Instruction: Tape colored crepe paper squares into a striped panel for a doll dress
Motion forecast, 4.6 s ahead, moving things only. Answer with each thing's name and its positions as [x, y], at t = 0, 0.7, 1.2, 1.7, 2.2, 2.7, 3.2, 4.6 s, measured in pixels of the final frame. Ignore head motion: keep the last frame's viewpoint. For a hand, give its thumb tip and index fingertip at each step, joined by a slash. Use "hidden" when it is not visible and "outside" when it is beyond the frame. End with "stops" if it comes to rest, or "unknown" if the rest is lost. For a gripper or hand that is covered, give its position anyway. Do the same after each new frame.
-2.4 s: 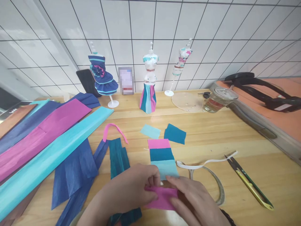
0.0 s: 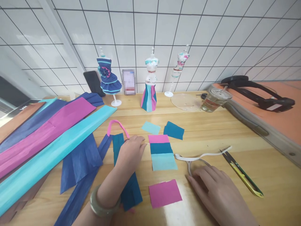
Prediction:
thin roll of white double-sided tape: [202, 173] [201, 161] stops
left hand: [144, 144]/[145, 143] [163, 160]/[162, 163] [165, 163]/[163, 163] [161, 158]/[163, 160] [144, 141]/[146, 138] [144, 152]/[152, 151] [148, 153]/[148, 160] [152, 151]/[151, 158]
right hand: [191, 178]/[194, 181] [192, 165]/[193, 165] [187, 158]/[186, 159] [185, 159]/[182, 156] [168, 169]/[164, 169] [166, 160]/[163, 162] [166, 160]/[163, 161] [169, 155]/[166, 155]

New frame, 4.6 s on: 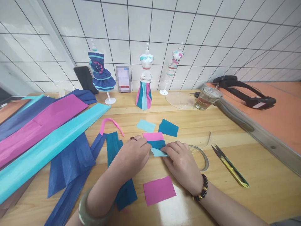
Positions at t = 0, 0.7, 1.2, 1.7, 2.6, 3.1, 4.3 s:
pink, teal and light blue striped paper panel: [156, 145] [156, 146] [155, 146] [157, 148] [158, 147] [161, 150] [156, 149]
yellow and black thread snips: [230, 166] [230, 166] [230, 166] [230, 166] [228, 160] [233, 158] [181, 176]
left hand: [147, 149]/[146, 156] [154, 143]/[153, 153] [152, 149]/[151, 152] [152, 148]/[152, 154] [155, 145]/[154, 154] [154, 145]/[145, 154] [153, 143]/[147, 151]
right hand: [163, 152]/[161, 153] [164, 156]/[160, 158] [164, 157]/[160, 157] [174, 167]/[174, 149] [223, 163]/[222, 157] [236, 163]/[229, 153] [175, 160]/[167, 171]

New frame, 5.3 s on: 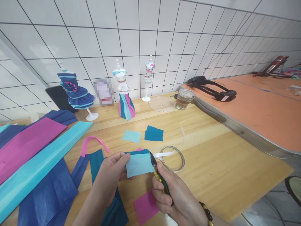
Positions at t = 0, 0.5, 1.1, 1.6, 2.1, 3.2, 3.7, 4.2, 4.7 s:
pink, teal and light blue striped paper panel: [139, 161] [140, 161] [137, 159] [133, 152] [131, 156] [132, 156] [121, 144] [135, 150] [138, 152]
thin roll of white double-sided tape: [172, 158] [172, 158] [172, 158] [172, 158] [172, 158] [172, 158] [165, 162] [188, 146] [187, 147]
yellow and black thread snips: [160, 176] [160, 175] [161, 177] [163, 184] [157, 181] [164, 178] [175, 167] [195, 152] [172, 163]
left hand: [135, 156]/[129, 164] [133, 154]/[128, 166] [130, 151]/[123, 164] [128, 151]/[122, 164] [127, 154]/[117, 167] [125, 154]/[119, 168] [110, 144]/[109, 152] [129, 150]/[130, 148] [132, 153]/[133, 146]
right hand: [156, 162]/[158, 178] [156, 162]/[159, 180] [158, 161]/[151, 172] [158, 168]/[150, 179] [152, 165]/[154, 182] [156, 164]/[152, 178] [171, 175]/[170, 169] [190, 156]/[190, 153] [174, 169]/[172, 163]

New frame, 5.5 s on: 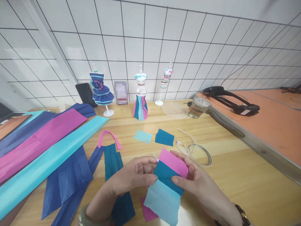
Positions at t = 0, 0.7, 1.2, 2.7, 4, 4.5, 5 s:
pink, teal and light blue striped paper panel: [166, 182] [169, 172] [155, 174] [150, 222] [150, 216] [150, 213] [151, 171]
yellow and black thread snips: hidden hidden hidden hidden [160, 194] [171, 179] [225, 157]
left hand: [158, 179]/[162, 166] [156, 168]/[165, 157] [157, 161]/[155, 163] [161, 207]/[157, 206] [160, 203]/[156, 205] [160, 196]/[157, 197] [155, 162]/[153, 153]
right hand: [173, 176]/[170, 152] [175, 168]/[171, 154] [179, 168]/[175, 156] unknown

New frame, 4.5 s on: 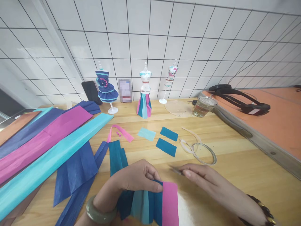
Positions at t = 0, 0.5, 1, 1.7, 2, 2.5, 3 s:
pink, teal and light blue striped paper panel: [156, 203] [156, 165] [156, 159] [154, 156] stops
thin roll of white double-sided tape: [204, 154] [204, 154] [204, 154] [203, 150] [209, 146] [184, 160] [184, 165]
yellow and black thread snips: [179, 171] [231, 155] [228, 153] [234, 160] stops
left hand: [163, 191]/[161, 192] [159, 158]/[157, 150] [155, 151]/[157, 150] [151, 150]/[144, 140] [147, 150]/[146, 144] [160, 158]/[162, 152] [152, 147]/[150, 142]
right hand: [185, 170]/[184, 180] [231, 158]/[230, 155] [226, 154]/[226, 146] [205, 159]/[200, 150] [212, 163]/[207, 152] [189, 176]/[180, 167] [188, 182]/[181, 167]

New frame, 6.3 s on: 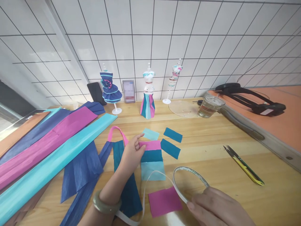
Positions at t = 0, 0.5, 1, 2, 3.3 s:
thin roll of white double-sided tape: hidden hidden hidden [214, 182] [185, 178]
left hand: [146, 145]/[145, 135] [145, 141]/[142, 133] [165, 171]/[165, 172] [159, 172]/[156, 179] [142, 174]/[138, 184]

